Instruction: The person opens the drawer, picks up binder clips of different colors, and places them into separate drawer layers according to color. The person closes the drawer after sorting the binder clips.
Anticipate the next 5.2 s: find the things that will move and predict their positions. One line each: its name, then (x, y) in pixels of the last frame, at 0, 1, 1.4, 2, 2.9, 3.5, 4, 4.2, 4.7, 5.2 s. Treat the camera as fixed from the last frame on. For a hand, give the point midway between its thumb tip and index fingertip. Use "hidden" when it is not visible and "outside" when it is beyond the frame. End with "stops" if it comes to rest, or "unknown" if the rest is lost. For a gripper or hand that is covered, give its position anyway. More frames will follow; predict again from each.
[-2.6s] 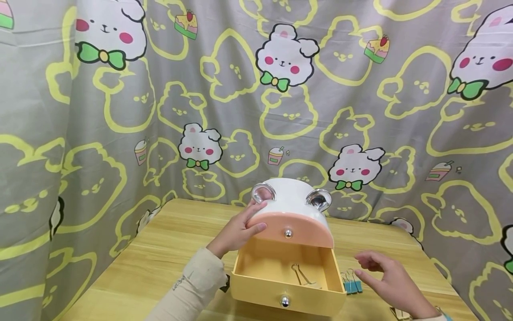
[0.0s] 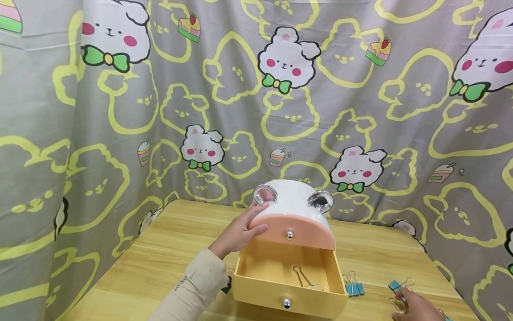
large pale yellow binder clip: hidden hidden (395, 298) (391, 293) (386, 287) (382, 282) (377, 278) (375, 276) (371, 271) (362, 265)

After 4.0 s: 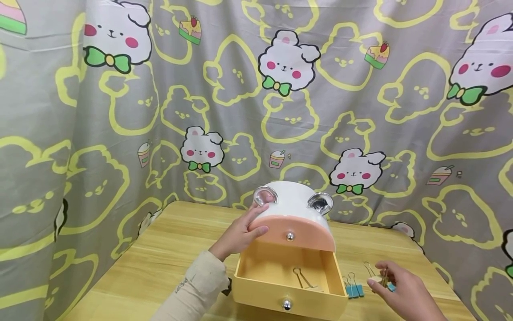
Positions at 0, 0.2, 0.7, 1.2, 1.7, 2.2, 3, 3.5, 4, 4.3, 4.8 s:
large pale yellow binder clip: (377, 279) (375, 277) (371, 272) (363, 266) (356, 259) (349, 256) (342, 254) (335, 255) (331, 259) stops
right hand: (372, 276) (372, 275) (368, 270) (362, 264) (354, 259) (346, 255) (339, 253) (333, 255) (329, 260) stops

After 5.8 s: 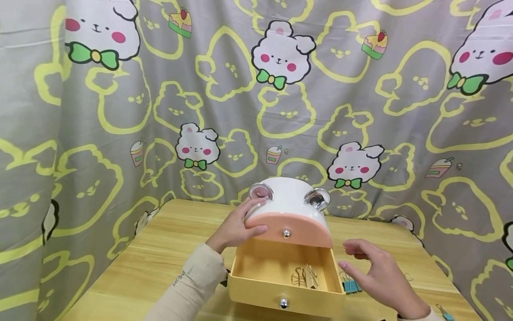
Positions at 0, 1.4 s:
right hand: (342, 258) (385, 288)

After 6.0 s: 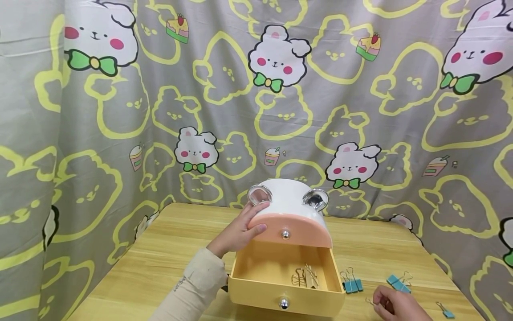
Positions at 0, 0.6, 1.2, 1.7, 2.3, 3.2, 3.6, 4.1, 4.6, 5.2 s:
small pale yellow binder clip: (373, 303) (370, 296) (369, 290) (367, 285) (364, 279) (357, 270) (353, 266) (347, 262) (342, 259) (334, 258)
right hand: (377, 310) (373, 302) (372, 298) (371, 293) (368, 287) (360, 276) (356, 273) (350, 268) (345, 266) (338, 266)

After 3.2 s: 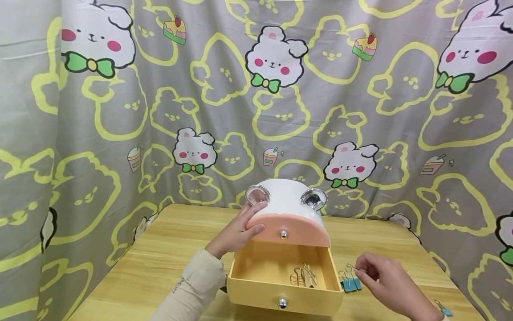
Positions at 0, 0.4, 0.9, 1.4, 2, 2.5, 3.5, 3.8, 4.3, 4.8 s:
small pale yellow binder clip: (354, 268) (350, 264) (344, 260) (338, 258) (331, 257) (327, 257) (321, 257) (317, 275) stops
left hand: (267, 216) (267, 216) (267, 216) (267, 216) (267, 216) (266, 216) (266, 216) (266, 215) (265, 216) (240, 227)
right hand: (358, 275) (354, 272) (348, 267) (342, 265) (335, 265) (332, 266) (328, 265) (326, 263) (332, 251) (338, 262)

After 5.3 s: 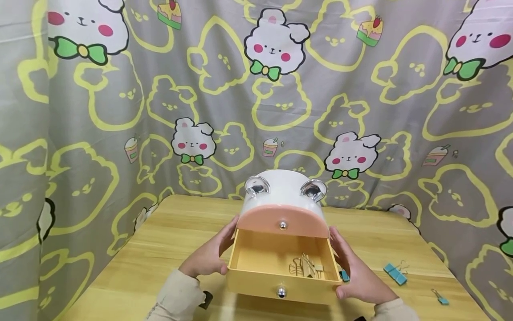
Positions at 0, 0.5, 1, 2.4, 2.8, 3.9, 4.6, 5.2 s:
yellow drawer with silver knob: (282, 274) (284, 268) (282, 255) (281, 245) stops
left hand: (231, 239) (237, 239) (240, 231) (241, 225) (257, 211) (268, 203) stops
right hand: (335, 255) (329, 250) (325, 240) (327, 243) (292, 275) (272, 279) stops

